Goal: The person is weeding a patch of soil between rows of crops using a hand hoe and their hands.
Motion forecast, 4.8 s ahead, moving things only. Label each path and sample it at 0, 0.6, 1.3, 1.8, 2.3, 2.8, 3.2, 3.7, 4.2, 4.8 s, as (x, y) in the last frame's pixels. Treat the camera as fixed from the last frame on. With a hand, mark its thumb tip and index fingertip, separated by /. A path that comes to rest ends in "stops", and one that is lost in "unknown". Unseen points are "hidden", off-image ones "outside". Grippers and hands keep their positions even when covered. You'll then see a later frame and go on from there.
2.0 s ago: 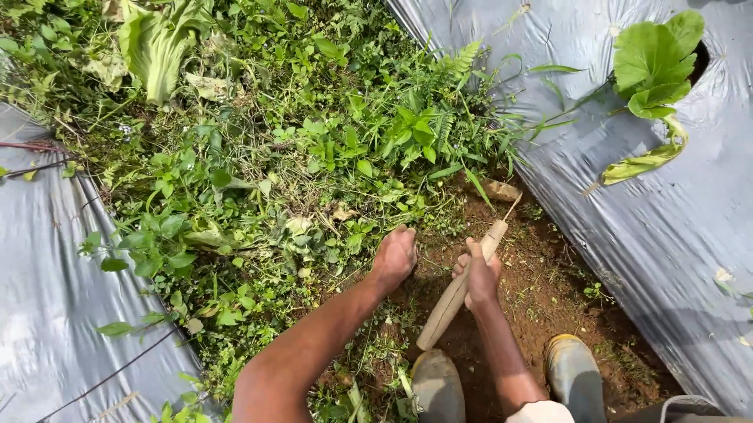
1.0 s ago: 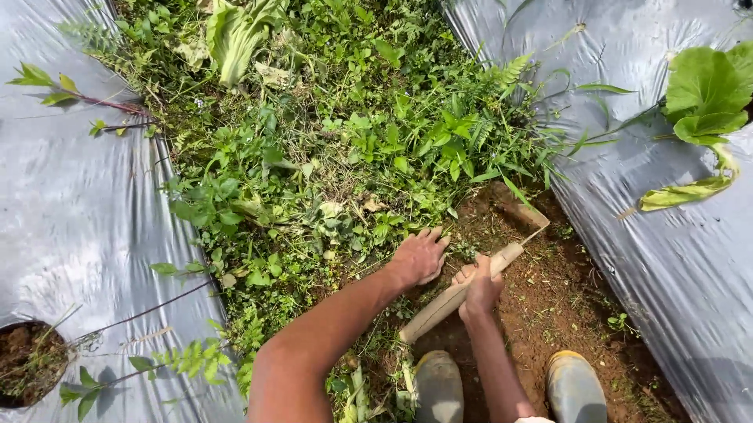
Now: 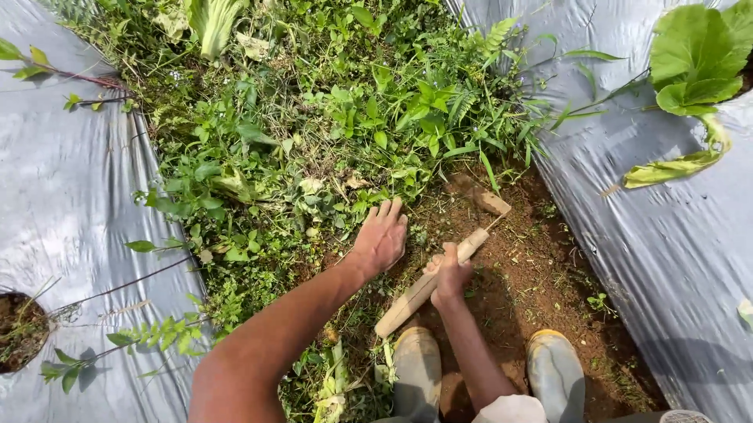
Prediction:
left hand: (400, 231)/(403, 216) (416, 236)/(410, 213) (373, 255)/(378, 252) (316, 334)/(329, 322) outside/(308, 409) (393, 360)/(358, 325) (402, 389)/(380, 369) (435, 359)/(386, 334) (441, 326)/(402, 296) (377, 341)/(347, 338)
right hand: (451, 248)/(453, 254) (421, 267)/(437, 274) (422, 269)/(416, 272) (404, 294)/(417, 291) (435, 312)/(444, 303) (444, 341)/(444, 329) (443, 307)/(441, 282) (454, 302)/(443, 281) (429, 305)/(419, 276) (439, 325)/(438, 324)

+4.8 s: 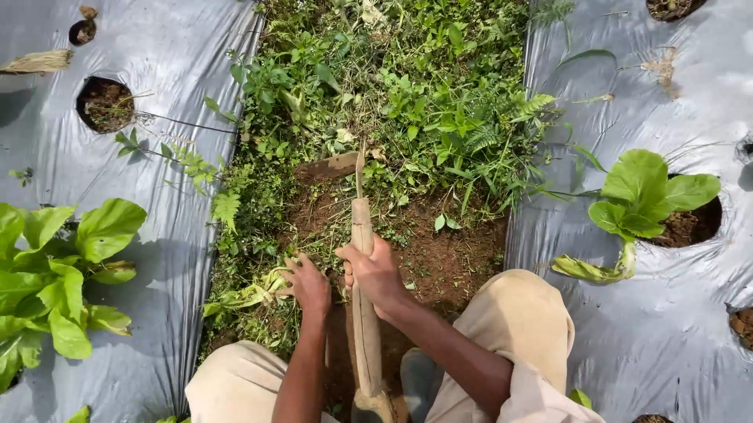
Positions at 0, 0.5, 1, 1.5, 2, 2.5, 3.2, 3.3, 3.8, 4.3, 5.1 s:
left hand: (322, 275)/(303, 258) (395, 234)/(408, 219) (309, 261)/(324, 249) (305, 297)/(306, 272) (270, 322)/(258, 294) (304, 283)/(291, 263) (358, 280)/(372, 270) (338, 282)/(353, 272) (310, 298)/(320, 283) (269, 323)/(284, 305) (258, 331)/(245, 288)
right hand: (342, 249)/(343, 250) (388, 213)/(388, 222) (374, 258)/(378, 265) (382, 287)/(379, 300) (358, 284)/(352, 298) (358, 277)/(360, 289) (394, 271)/(395, 282) (366, 288)/(365, 298) (361, 297)/(362, 309) (348, 303)/(349, 314) (334, 290)/(340, 293)

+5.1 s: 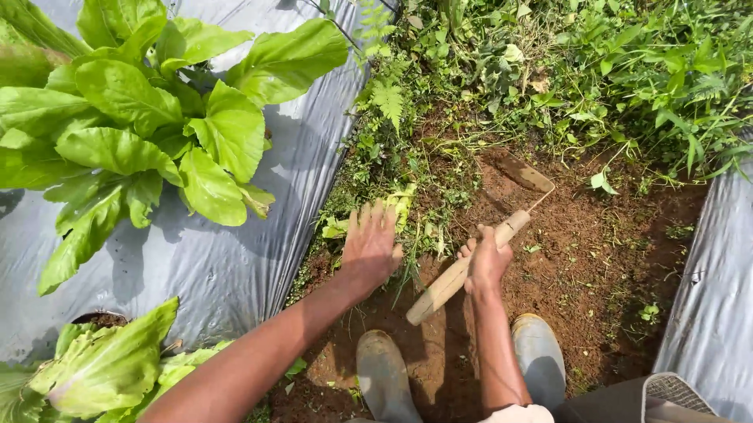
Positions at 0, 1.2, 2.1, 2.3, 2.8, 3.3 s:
left hand: (400, 254)/(391, 202) (414, 202)/(412, 206) (403, 203)/(403, 201) (406, 203)/(408, 202) (392, 220)/(395, 204) (413, 299)/(417, 297)
right hand: (480, 229)/(481, 234) (461, 254)/(462, 247) (457, 252)/(462, 249) (459, 251)/(461, 243) (490, 246)/(494, 250) (501, 245)/(511, 243)

